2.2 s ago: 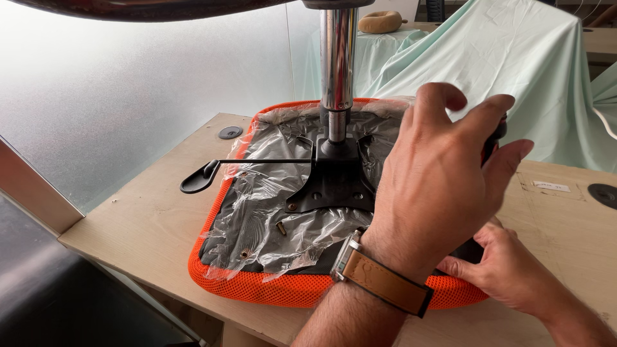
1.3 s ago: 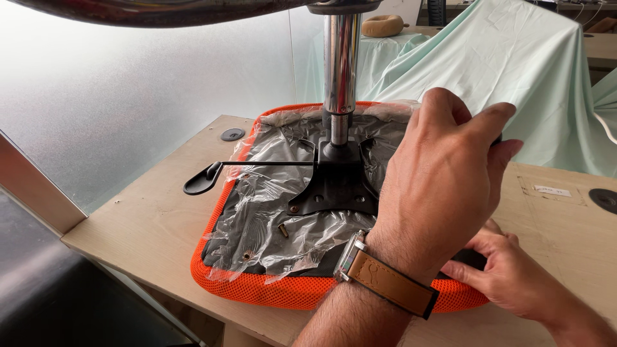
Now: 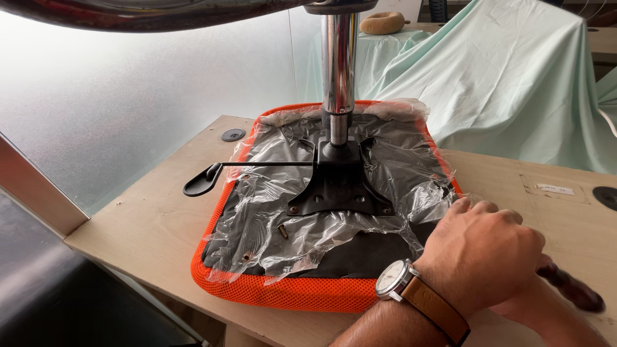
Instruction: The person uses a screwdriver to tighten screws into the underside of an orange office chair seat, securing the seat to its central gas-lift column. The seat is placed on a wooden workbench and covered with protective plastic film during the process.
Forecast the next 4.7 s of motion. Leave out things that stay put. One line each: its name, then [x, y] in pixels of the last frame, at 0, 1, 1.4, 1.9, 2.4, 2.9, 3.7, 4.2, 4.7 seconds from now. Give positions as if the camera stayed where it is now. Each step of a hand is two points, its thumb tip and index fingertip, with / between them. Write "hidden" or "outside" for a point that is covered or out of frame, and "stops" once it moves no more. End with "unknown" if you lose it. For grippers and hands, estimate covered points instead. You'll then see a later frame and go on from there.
red and black screwdriver: [564, 282] [569, 258] [523, 144] [452, 147] [476, 149] [460, 156] [470, 163] [480, 159] [496, 146]
left hand: [534, 265]/[521, 261] [509, 213]/[483, 219] [495, 188]/[496, 198] [484, 150]/[458, 148] [499, 168]/[476, 135] [474, 174]/[448, 93] [473, 188]/[480, 100] [508, 172]/[489, 113] [521, 156]/[506, 123]
right hand: [458, 282]/[449, 262] [449, 251]/[430, 236] [449, 269]/[449, 261] [442, 269]/[439, 257] [438, 265]/[435, 257] [452, 265]/[443, 253] [445, 261]/[440, 250] [442, 262]/[439, 255] [443, 264]/[442, 258]

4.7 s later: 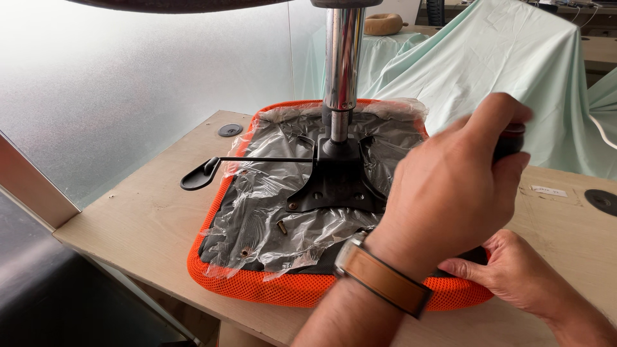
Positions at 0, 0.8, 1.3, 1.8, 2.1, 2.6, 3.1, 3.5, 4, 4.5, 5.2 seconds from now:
red and black screwdriver: [507, 145] [482, 137] [491, 140] [507, 141] [483, 138] [496, 137] [496, 140] [495, 143] [499, 155] [494, 138] [494, 155]
left hand: [532, 155]/[517, 121] [500, 141]/[500, 111] [502, 151]/[519, 99] [503, 156]/[517, 104] [499, 146]/[501, 105] [505, 154]/[504, 96] [499, 155]/[495, 97] [503, 153]/[508, 100] [518, 163]/[507, 110] [499, 155]/[500, 86] [522, 165]/[497, 113]
right hand: [444, 262]/[443, 257] [446, 263]/[437, 251] [443, 261]/[435, 251] [444, 262]/[441, 251] [444, 264]/[441, 250] [441, 264]/[436, 253] [444, 262]/[437, 240] [445, 262]/[443, 255] [443, 268]/[437, 253] [442, 262]/[441, 253] [446, 258]/[443, 244]

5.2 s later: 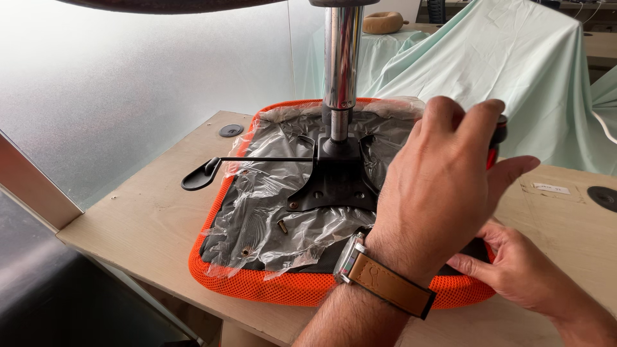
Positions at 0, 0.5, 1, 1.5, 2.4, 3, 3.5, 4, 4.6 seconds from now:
red and black screwdriver: [494, 152] [487, 140] [487, 138] [503, 140] [493, 143] [486, 145] [491, 143] [488, 150] [495, 159]
left hand: [522, 162]/[496, 110] [510, 152]/[495, 100] [493, 157]/[490, 117] [510, 151]/[519, 106] [492, 150]/[493, 68] [509, 153]/[490, 90] [502, 155]/[503, 103] [482, 166]/[487, 90] [523, 177]/[505, 107]
right hand: [447, 256]/[444, 242] [440, 260]/[436, 247] [437, 255]/[434, 245] [444, 262]/[440, 253] stops

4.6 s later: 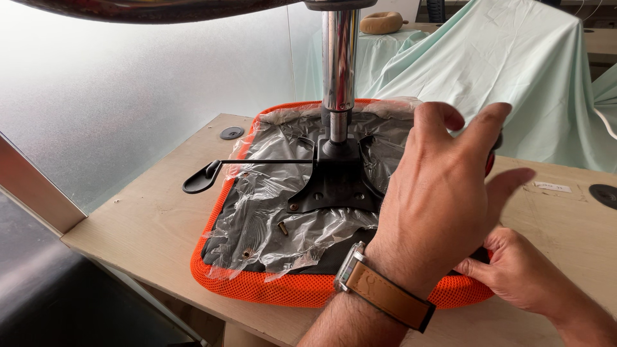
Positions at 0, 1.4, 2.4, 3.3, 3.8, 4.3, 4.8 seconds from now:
red and black screwdriver: [490, 159] [489, 157] [478, 148] [434, 131] [350, 130] [318, 137] [286, 139]
orange office chair seat with column: [337, 193] [337, 193] [337, 193] [337, 193] [336, 192] [359, 180] [343, 175]
left hand: [518, 176]/[499, 107] [511, 172]/[492, 109] [489, 163]/[499, 95] [453, 136]/[450, 80] [375, 122]/[359, 69] [341, 125]/[325, 82] [308, 128]/[286, 89]
right hand: [444, 259]/[440, 253] [448, 254]/[444, 251] [441, 258]/[441, 252] [422, 308]/[430, 232] [419, 309]/[413, 234] [459, 244]/[454, 191] [329, 239]/[323, 206]

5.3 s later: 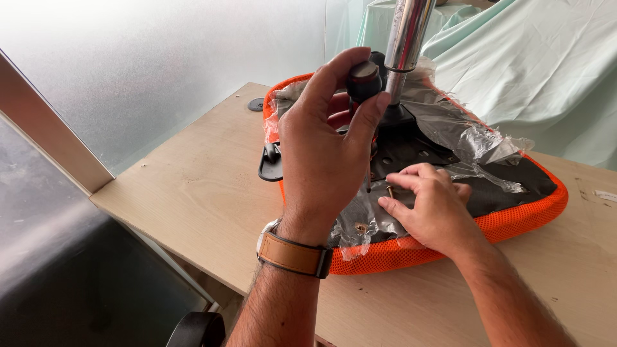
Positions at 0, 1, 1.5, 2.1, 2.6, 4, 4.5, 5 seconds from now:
red and black screwdriver: [359, 108] [311, 161] [320, 164] [343, 119] [374, 123] [371, 114] [366, 110] [363, 106]
brass screw: [390, 192] [351, 209] [360, 221] [358, 222] [361, 226] stops
left hand: [388, 95]/[365, 48] [319, 109]/[292, 66] [332, 110]/[304, 62] [372, 105]/[342, 60] [405, 110]/[385, 58] [408, 100]/[388, 52] [395, 95]/[382, 57] [397, 90]/[377, 54]
right hand: [382, 205]/[388, 180] [355, 215]/[352, 204] [366, 226]/[361, 216] [359, 229]/[356, 219] [359, 231]/[357, 224] [361, 230]/[358, 219] [360, 233]/[358, 227] [359, 230]/[355, 220]

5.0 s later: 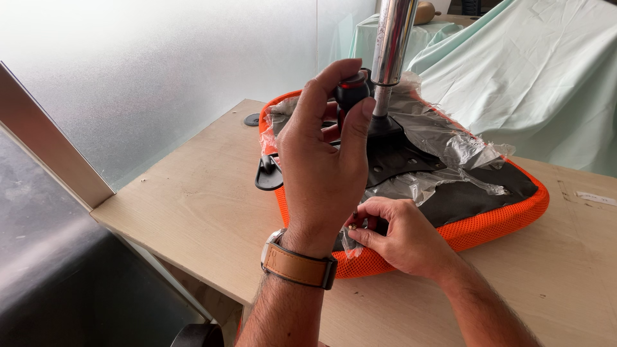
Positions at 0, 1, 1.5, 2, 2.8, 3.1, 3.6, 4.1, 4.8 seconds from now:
red and black screwdriver: [345, 118] [354, 115] [359, 113] [360, 122] [357, 114] [355, 128] [356, 129] [375, 134] [370, 128]
left hand: [374, 103]/[355, 72] [368, 114]/[363, 73] [379, 103]/[379, 65] [387, 106]/[377, 63] [365, 113]/[367, 66] [385, 115]/[371, 71] [391, 120]/[364, 70] [404, 126]/[380, 71] [392, 125]/[376, 67]

